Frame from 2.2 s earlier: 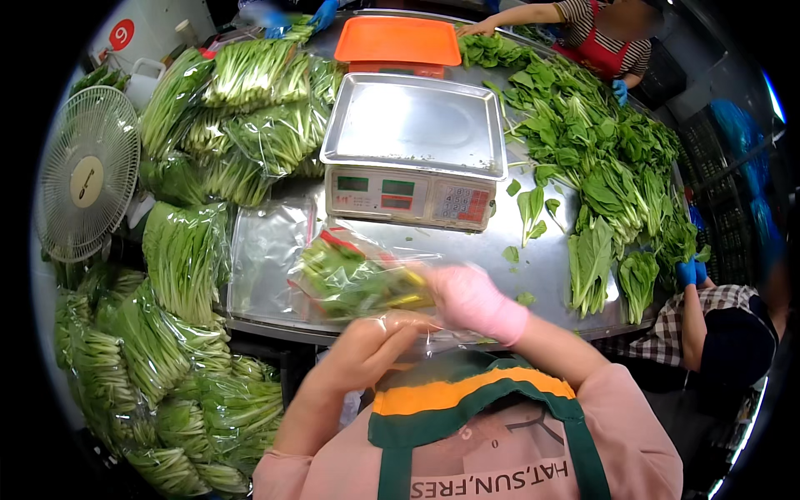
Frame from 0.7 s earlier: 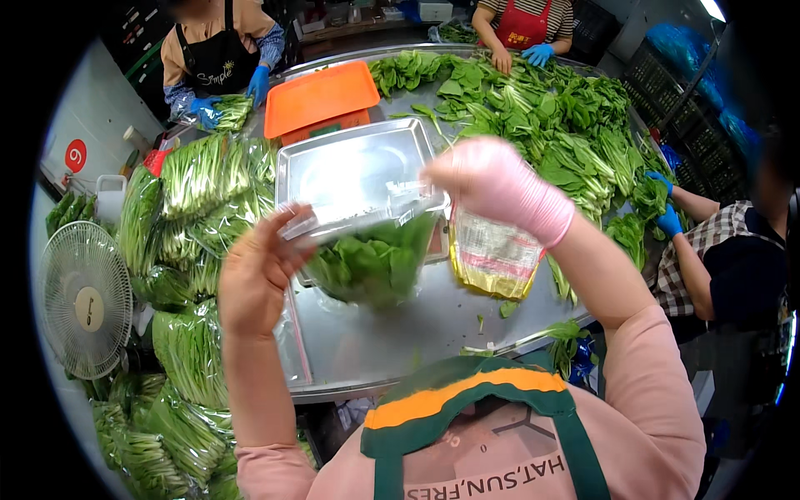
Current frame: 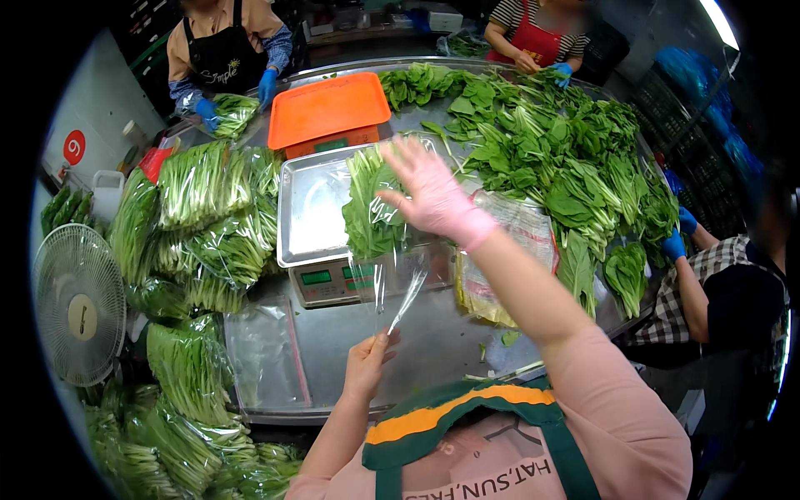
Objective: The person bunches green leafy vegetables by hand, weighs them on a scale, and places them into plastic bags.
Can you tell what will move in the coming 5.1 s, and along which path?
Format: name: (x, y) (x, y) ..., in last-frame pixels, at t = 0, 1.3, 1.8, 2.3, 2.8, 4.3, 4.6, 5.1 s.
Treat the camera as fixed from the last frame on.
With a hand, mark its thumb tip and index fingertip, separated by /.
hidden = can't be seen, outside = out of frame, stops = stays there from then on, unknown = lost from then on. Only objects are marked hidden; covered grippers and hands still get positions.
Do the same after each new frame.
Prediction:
woven sack sheet with red and yellow stripes: (506, 260) (506, 260) (506, 260) (506, 260) (506, 260) (469, 302) (368, 340) (438, 351)
clear plastic bag of greens: (378, 212) (402, 210) (400, 314) (403, 324) (423, 325) hidden hidden hidden
bunch of large leafy greens: (576, 269) (576, 269) (576, 269) (576, 269) (576, 269) (576, 269) (573, 288) (479, 297)
left hand: (383, 333)/(395, 329) (341, 273)/(344, 241) (342, 354)/(363, 365) (428, 360)/(433, 332) (441, 349)/(446, 319) (465, 344)/(481, 329) (408, 371)/(406, 327) (508, 333)/(506, 329)
right hand: (383, 195)/(386, 156) (522, 268)/(514, 239) (452, 323)/(449, 350) (453, 334)/(454, 361) (475, 323)/(454, 307) (442, 357)/(431, 346) (562, 326)/(577, 328) (497, 359)/(492, 351)

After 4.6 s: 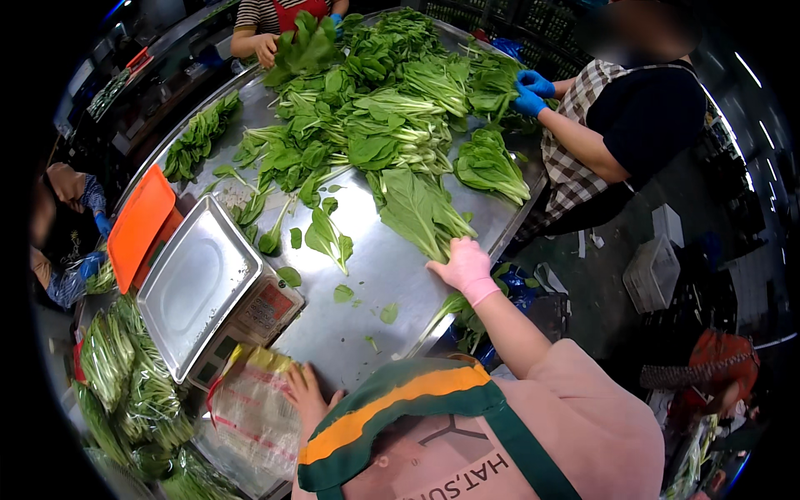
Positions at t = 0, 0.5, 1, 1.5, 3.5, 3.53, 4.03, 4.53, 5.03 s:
woven sack sheet with red and yellow stripes: (256, 410) (274, 399) stops
bunch of large leafy greens: (425, 212) (327, 299) (303, 315) (315, 331) (295, 263) (287, 259) (234, 272) (189, 284) (189, 284)
left hand: (338, 396)/(304, 364) (374, 312)/(378, 305) (348, 345)/(347, 342) (359, 344)/(357, 330) (325, 307)/(333, 316) (319, 305)/(328, 313) (192, 270)/(201, 279) (145, 326)/(148, 334) (309, 319)/(306, 315)
right hand: (436, 257)/(455, 247) (375, 346)/(372, 338) (446, 234)/(452, 216) (369, 371)/(369, 346) (352, 330)/(351, 325) (346, 323)/(345, 317) (265, 291)/(258, 265) (448, 201)/(473, 168) (486, 203)/(495, 189)

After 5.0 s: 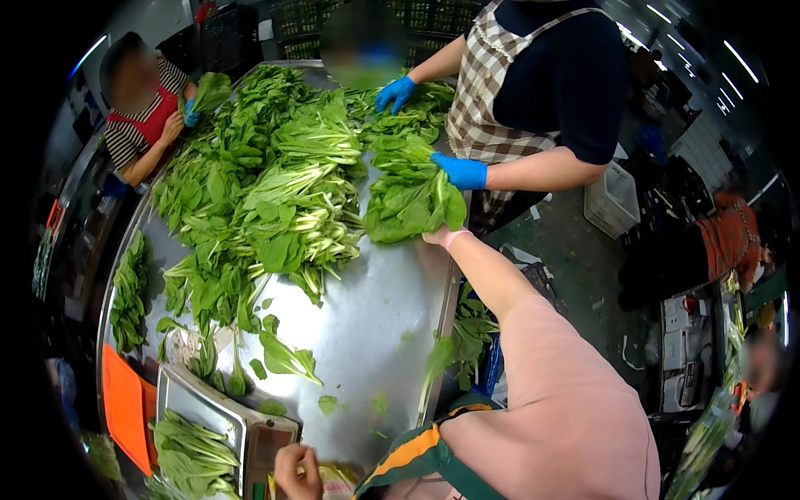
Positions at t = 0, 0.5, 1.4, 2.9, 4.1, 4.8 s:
bunch of leafy greens: (402, 212) (321, 384) (296, 416) hidden hidden hidden
bunch of small leafy greens: hidden (397, 183) (397, 183) (397, 183) (397, 183) (343, 355)
left hand: (311, 451)/(306, 448) (349, 404)/(342, 388) (339, 421)/(324, 410) (208, 496)/outside (369, 440)/(354, 425) (354, 394)/(355, 396)
right hand: (421, 242)/(424, 221) (370, 409)/(359, 397) (356, 443)/(333, 423) (438, 197)/(419, 171) (357, 331)/(350, 293) (379, 333)/(382, 308)

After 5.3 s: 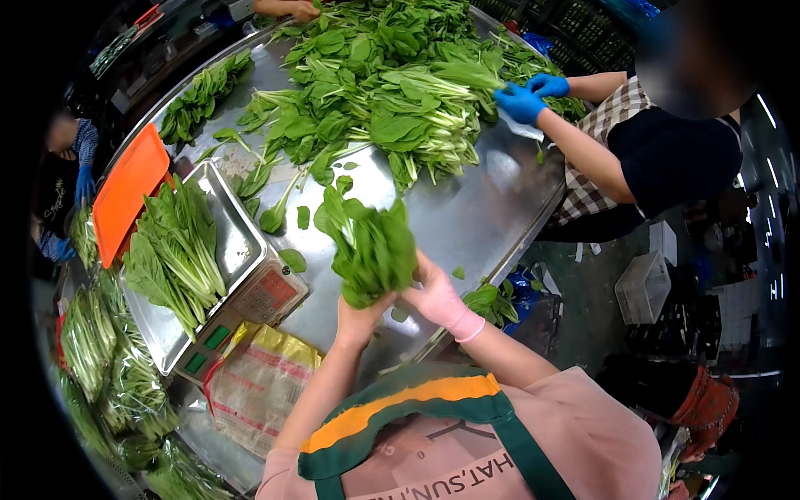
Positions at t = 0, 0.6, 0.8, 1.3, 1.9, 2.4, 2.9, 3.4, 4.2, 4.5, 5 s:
bunch of small leafy greens: (372, 252) (343, 269) (331, 270) (345, 261) (366, 291) (122, 320) (149, 324) (149, 324) hidden hidden hidden
single leafy stalk: hidden hidden hidden hidden hidden hidden hidden hidden (181, 210) (341, 235) (341, 235)
left hand: (393, 292)/(381, 269) (374, 292)/(367, 273) (370, 292)/(365, 279) (370, 288)/(365, 277) (396, 339)/(394, 318) (148, 319)/(159, 330) (268, 393)/(260, 389) (228, 376)/(226, 374) (163, 321)/(163, 328) (156, 328)/(161, 330) (165, 274)/(174, 270)
right hand: (392, 287)/(391, 257) (391, 302)/(386, 288) (398, 292)/(392, 284) (373, 319)/(367, 279) (374, 298)/(364, 283) (349, 319)/(339, 304) (386, 349)/(394, 350) (385, 332)/(399, 338) (208, 248)/(216, 249) (353, 228)/(360, 232) (166, 271)/(189, 259)

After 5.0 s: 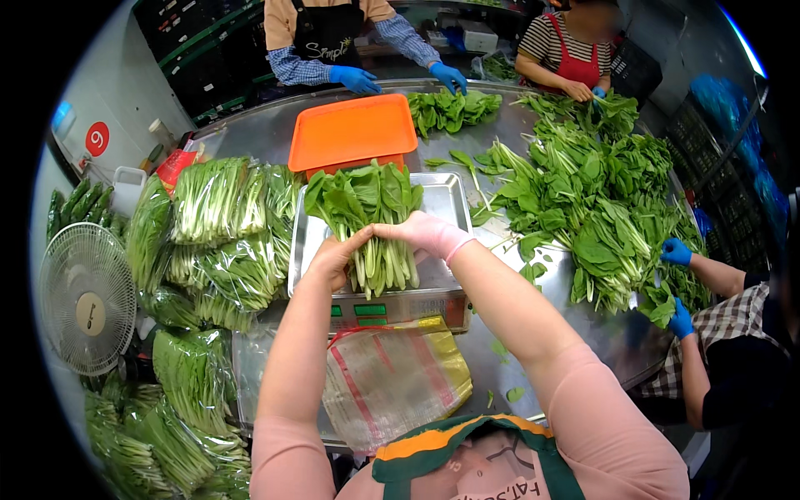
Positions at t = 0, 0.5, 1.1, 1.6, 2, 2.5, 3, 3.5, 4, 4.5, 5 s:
bunch of large leafy greens: (368, 222) (377, 220) (375, 228) (380, 233) (380, 233) (380, 233) (379, 236) (392, 307) (403, 389) (379, 389) (421, 377)
single green leaf with stem: hidden hidden hidden (395, 142) (493, 244) (556, 368) stops
left hand: (371, 230)/(369, 230) (388, 266)/(368, 236) (377, 254)/(352, 238) (342, 244)/(305, 235) (434, 297)/(430, 281) (333, 267)/(302, 253) (352, 248)/(348, 250) (412, 355)/(402, 321) (410, 400)/(405, 378) (359, 419)/(349, 385) (377, 382)/(377, 363)
right hand: (379, 230)/(392, 234) (402, 253)/(407, 233) (352, 175)/(365, 173) (421, 106)/(410, 117) (531, 222)/(512, 218) (575, 319)/(575, 310) (425, 236)/(441, 242) (414, 353)/(397, 322) (406, 385)/(396, 366) (371, 391)/(362, 377) (453, 372)/(448, 362)

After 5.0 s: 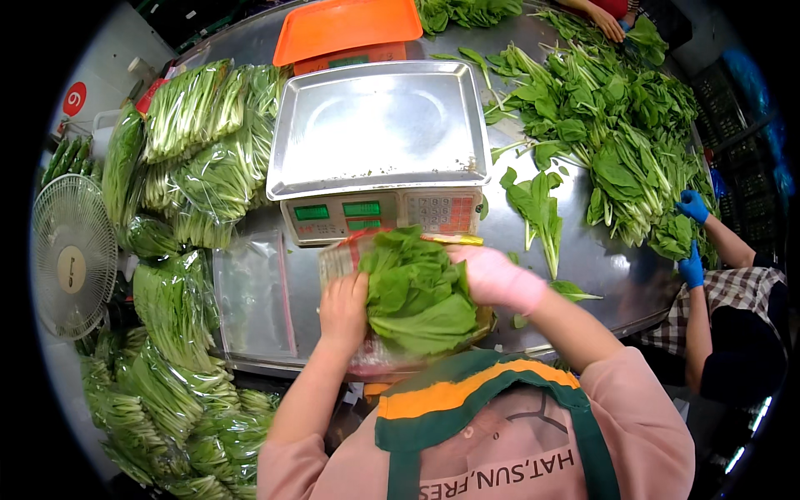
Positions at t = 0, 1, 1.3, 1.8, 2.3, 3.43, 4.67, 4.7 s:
woven sack sheet with red and yellow stripes: (356, 269) (408, 326) (413, 326) (417, 316) (414, 310) (403, 308) (378, 302) (376, 300)
bunch of large leafy greens: (416, 291) (415, 282) (428, 283) (434, 310) (401, 292) (390, 303) (356, 299) (354, 297)
clear plastic bag: hidden hidden hidden hidden hidden (303, 287) (347, 282) (350, 279)
left hand: (367, 298)/(367, 275) (349, 317)/(344, 307) (374, 348)/(377, 337) (390, 312)/(385, 308) (398, 301)/(392, 297) (301, 290)/(304, 285) (437, 355)/(442, 346) (438, 355)/(443, 347)
right hand: (453, 287)/(447, 276) (407, 326)/(408, 260) (403, 323)/(408, 266) (402, 247)/(409, 236) (407, 318)/(410, 263) (402, 336)/(378, 286) (373, 311)/(349, 279) (373, 313)/(349, 281)

